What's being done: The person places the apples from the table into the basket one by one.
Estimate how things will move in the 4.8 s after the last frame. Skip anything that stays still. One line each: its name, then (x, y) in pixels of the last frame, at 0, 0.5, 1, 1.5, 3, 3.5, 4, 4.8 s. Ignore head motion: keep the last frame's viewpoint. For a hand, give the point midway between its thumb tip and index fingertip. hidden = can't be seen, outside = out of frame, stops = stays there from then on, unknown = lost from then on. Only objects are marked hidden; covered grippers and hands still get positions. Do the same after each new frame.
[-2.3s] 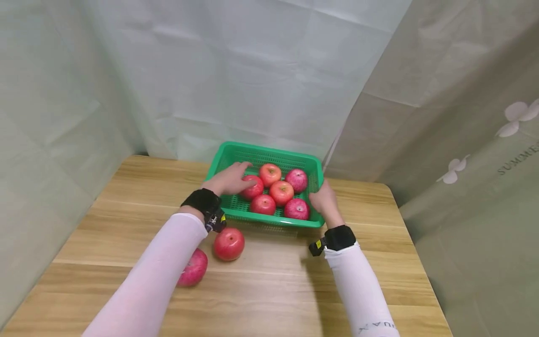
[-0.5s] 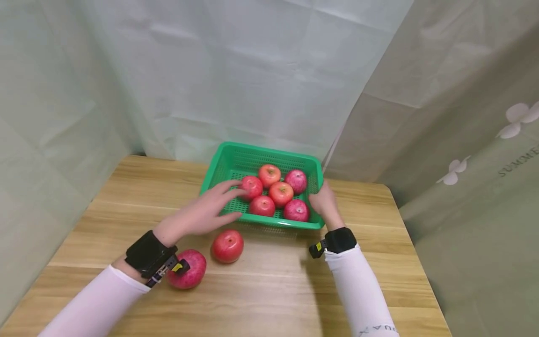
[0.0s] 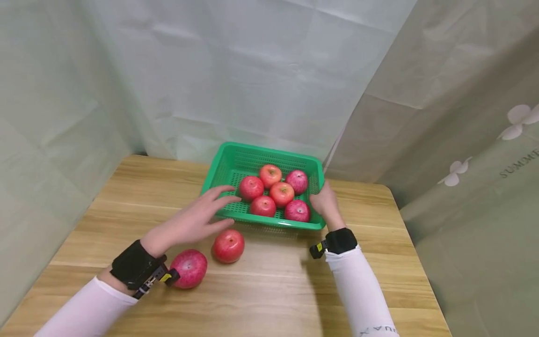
left hand: (227, 213) (223, 220) (220, 227) (221, 239) (229, 250) stops

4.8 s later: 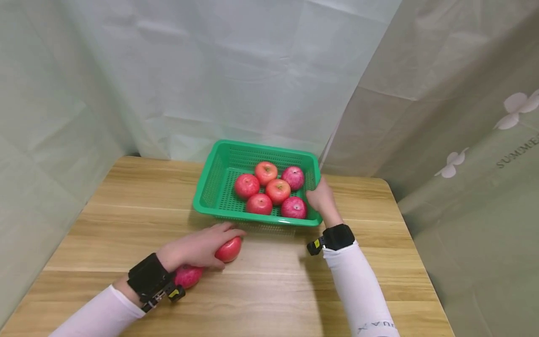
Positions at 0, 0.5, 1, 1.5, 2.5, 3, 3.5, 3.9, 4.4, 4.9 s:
red apple: (227, 246) (227, 246) (226, 246) (225, 246) (222, 243) (222, 246) (217, 226) (221, 204) (222, 192) (227, 173)
left hand: (226, 251) (225, 252) (225, 252) (224, 250) (220, 247) (220, 249) (215, 230) (217, 207) (218, 195) (223, 176)

